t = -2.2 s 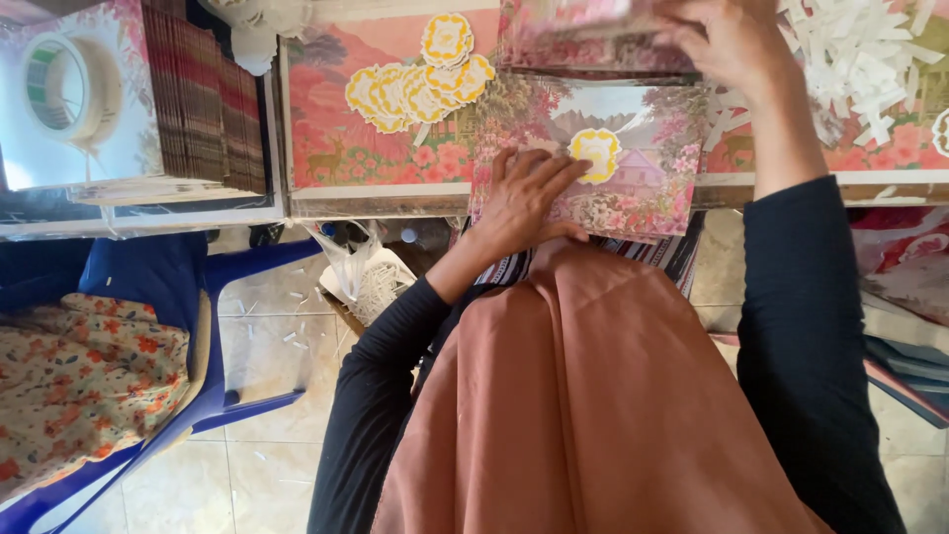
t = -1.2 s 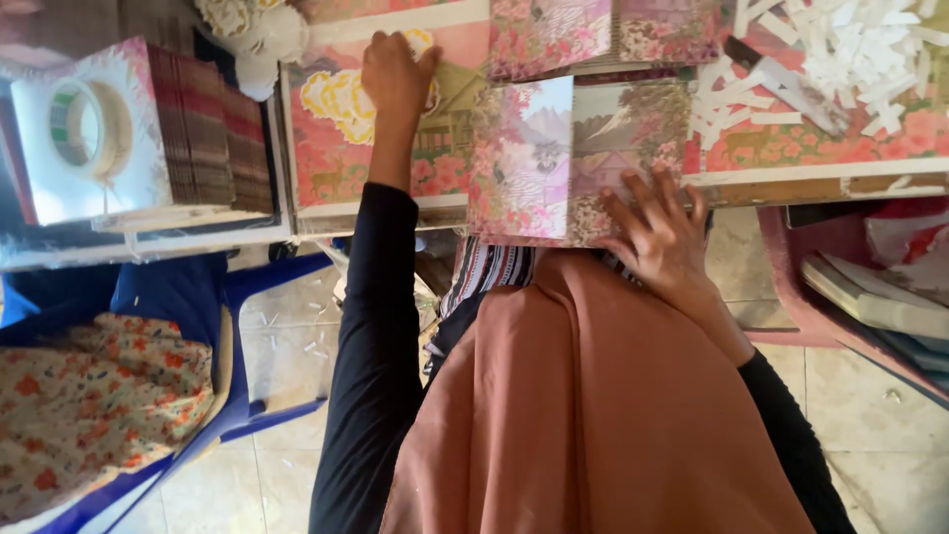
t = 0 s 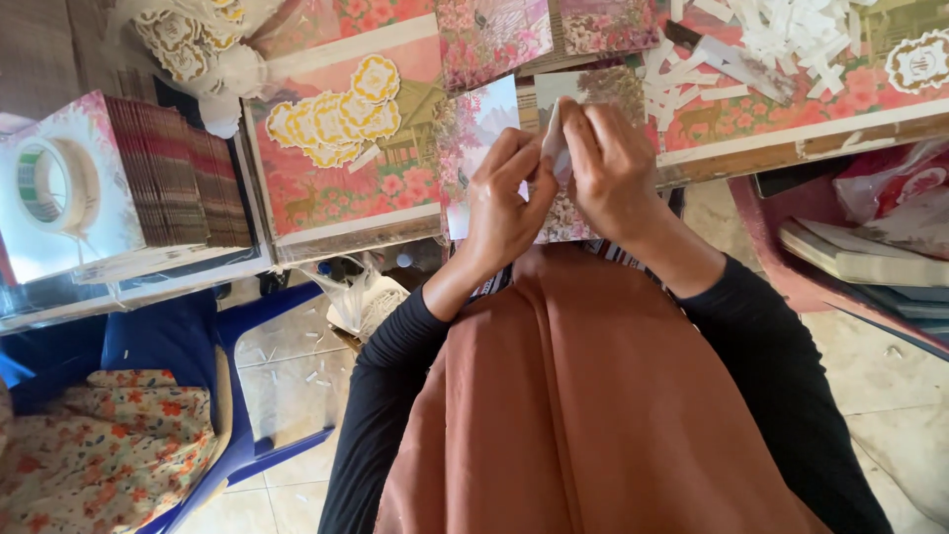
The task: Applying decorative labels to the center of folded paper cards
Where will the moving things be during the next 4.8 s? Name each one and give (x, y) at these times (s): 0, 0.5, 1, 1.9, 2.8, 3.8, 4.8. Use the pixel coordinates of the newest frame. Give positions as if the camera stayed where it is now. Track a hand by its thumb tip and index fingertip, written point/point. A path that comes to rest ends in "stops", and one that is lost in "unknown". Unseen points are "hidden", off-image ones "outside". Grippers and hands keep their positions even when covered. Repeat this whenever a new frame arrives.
floral gatefold card: (546, 30) (546, 30) (546, 30) (546, 30) outside (524, 165) (524, 165)
yellow and white ornate label: (556, 133) (538, 109) (534, 123) (532, 149) (535, 149) hidden hidden
yellow and white ornate label: (375, 79) (375, 79) (375, 79) hidden (371, 72) (500, 149) (549, 150)
left hand: (544, 157)/(542, 176) (523, 135)/(521, 158) (504, 132)/(498, 134) (527, 158)/(500, 161) (372, 80)/(372, 91) (530, 155)/(538, 161) (572, 164)/(579, 159)
right hand: (563, 114)/(566, 108) (651, 74)/(679, 42) (562, 122)/(560, 121) (555, 136)/(553, 110) outside (538, 132)/(551, 92) (588, 110)/(578, 107)

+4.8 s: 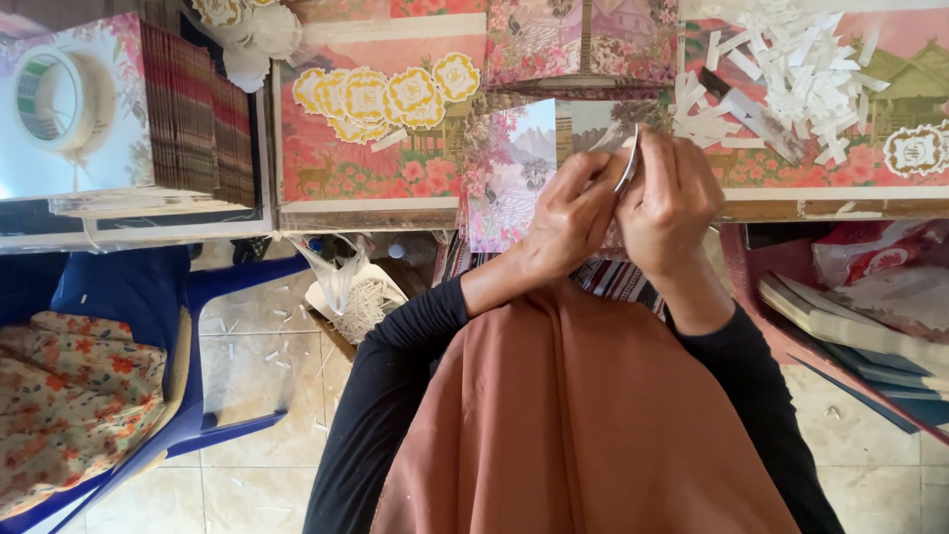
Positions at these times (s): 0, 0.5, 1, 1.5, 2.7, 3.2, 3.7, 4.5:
floral gatefold card: (583, 36) (583, 36) (583, 36) (583, 36) (583, 36) (606, 35) (627, 35) (569, 160)
yellow and white ornate label: (629, 160) (626, 158) (623, 148) (605, 131) (565, 181) (565, 177) (565, 177) hidden
yellow and white ornate label: (455, 77) (455, 77) (455, 77) (455, 77) (455, 77) (464, 58) (438, 51) (618, 129)
left hand: (616, 182)/(622, 178) (623, 181)/(625, 182) (614, 170)/(624, 155) (599, 155)/(606, 141) (554, 181)/(534, 194) (473, 91)/(459, 78) (435, 68)/(431, 75) (600, 156)/(592, 159)
right hand: (646, 133)/(637, 129) (643, 142)/(636, 146) (653, 142)/(649, 138) (602, 151)/(623, 131) (572, 181)/(579, 161) unknown

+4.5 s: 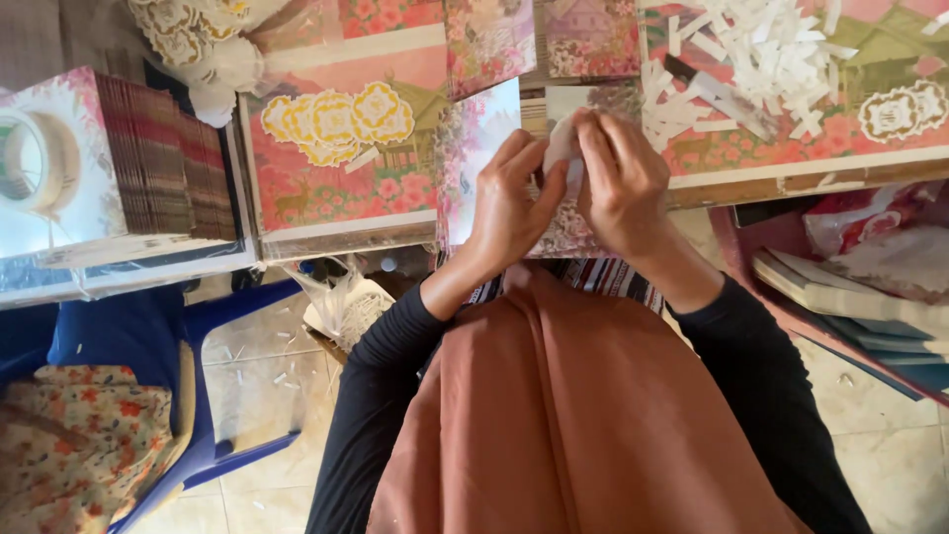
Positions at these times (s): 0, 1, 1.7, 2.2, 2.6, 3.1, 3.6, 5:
yellow and white ornate label: (562, 145) (592, 141) (603, 143) (619, 158) (608, 102) (611, 110) (614, 121) (551, 172)
left hand: (565, 162)/(557, 165) (586, 158)/(579, 167) (605, 173)/(604, 170) (607, 174)/(614, 158) (602, 113)/(607, 81) (624, 132)/(630, 125) (614, 137)/(615, 144) (531, 173)/(518, 180)
right hand: (574, 131)/(581, 114) (645, 124)/(632, 131) (622, 121)/(617, 128) (628, 125)/(623, 123) unknown

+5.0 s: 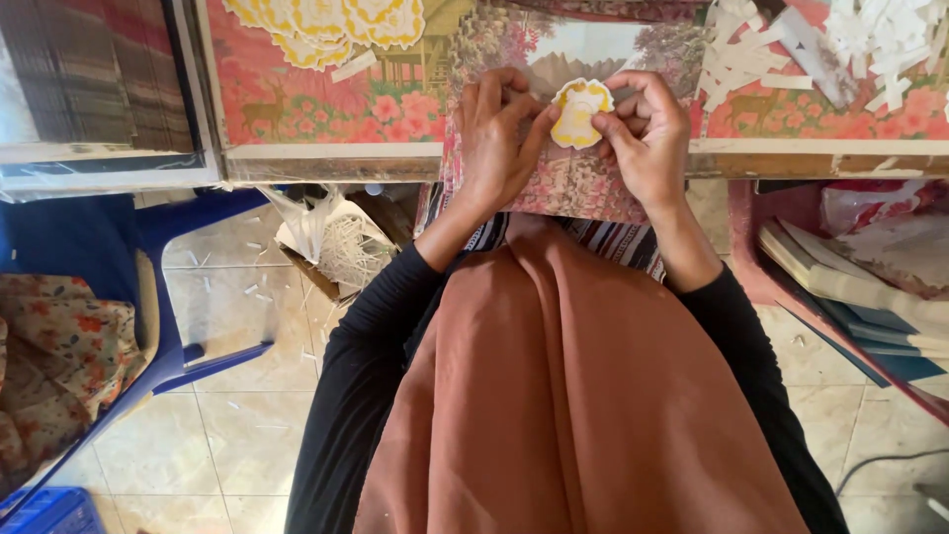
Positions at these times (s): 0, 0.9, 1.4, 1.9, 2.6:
floral gatefold card: (572, 119) (568, 103) (585, 85) stops
yellow and white ornate label: (580, 113) (579, 104) (587, 78) stops
stack of dark purple die-cut covers: hidden outside outside outside (229, 67)
left hand: (557, 111)/(537, 117) outside unknown
right hand: (593, 110)/(607, 89) (593, 107)/(609, 80) (518, 86)/outside outside (508, 50)/(441, 13)

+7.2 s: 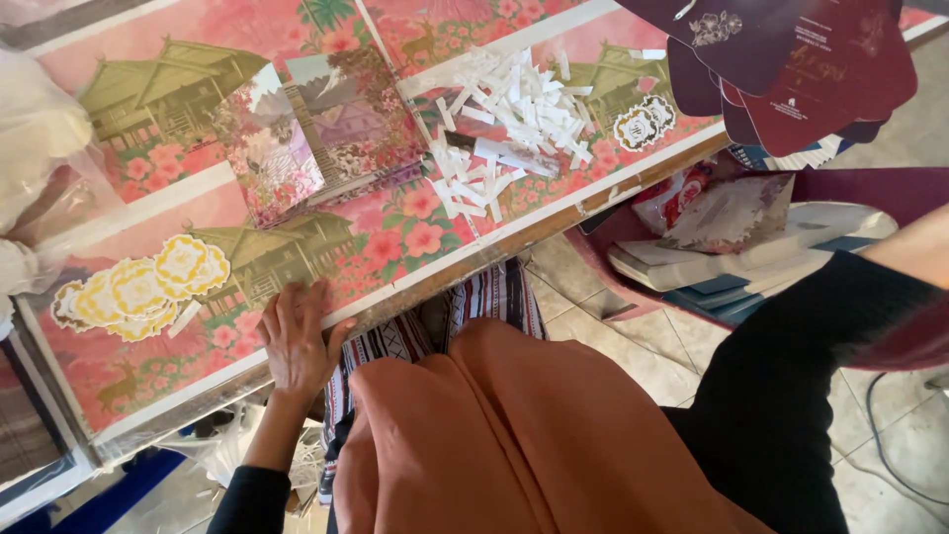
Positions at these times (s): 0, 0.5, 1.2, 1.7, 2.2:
stack of dark purple die-cut covers: hidden hidden (727, 90) (709, 101) (712, 93)
stack of labelled floral cards: hidden hidden (817, 56) (807, 96) (803, 86)

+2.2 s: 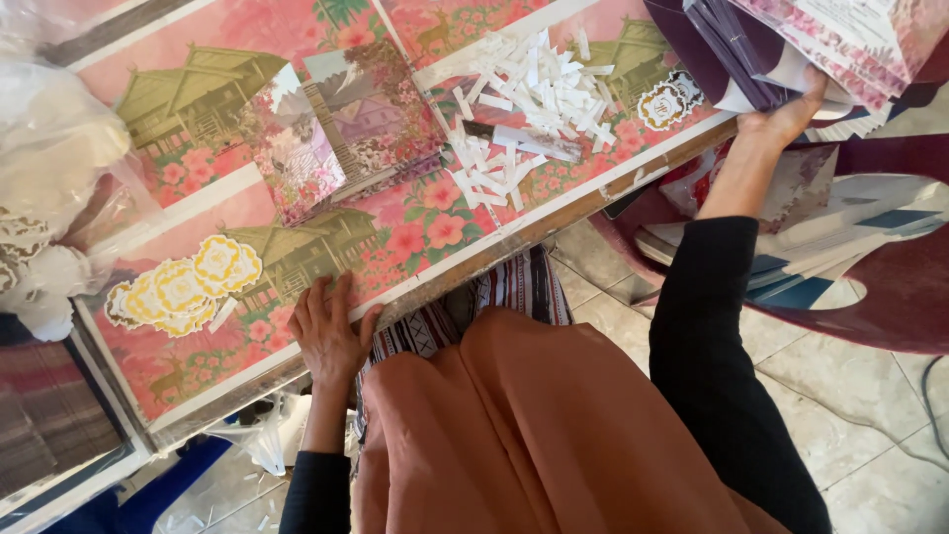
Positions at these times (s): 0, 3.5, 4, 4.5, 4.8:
floral gatefold card: (344, 125) (344, 125) (344, 125) (351, 164) (355, 184)
left hand: (380, 304)/(345, 276) (373, 307)/(340, 281) (380, 304)/(346, 280) (363, 299)/(334, 282) (260, 284)/(238, 275)

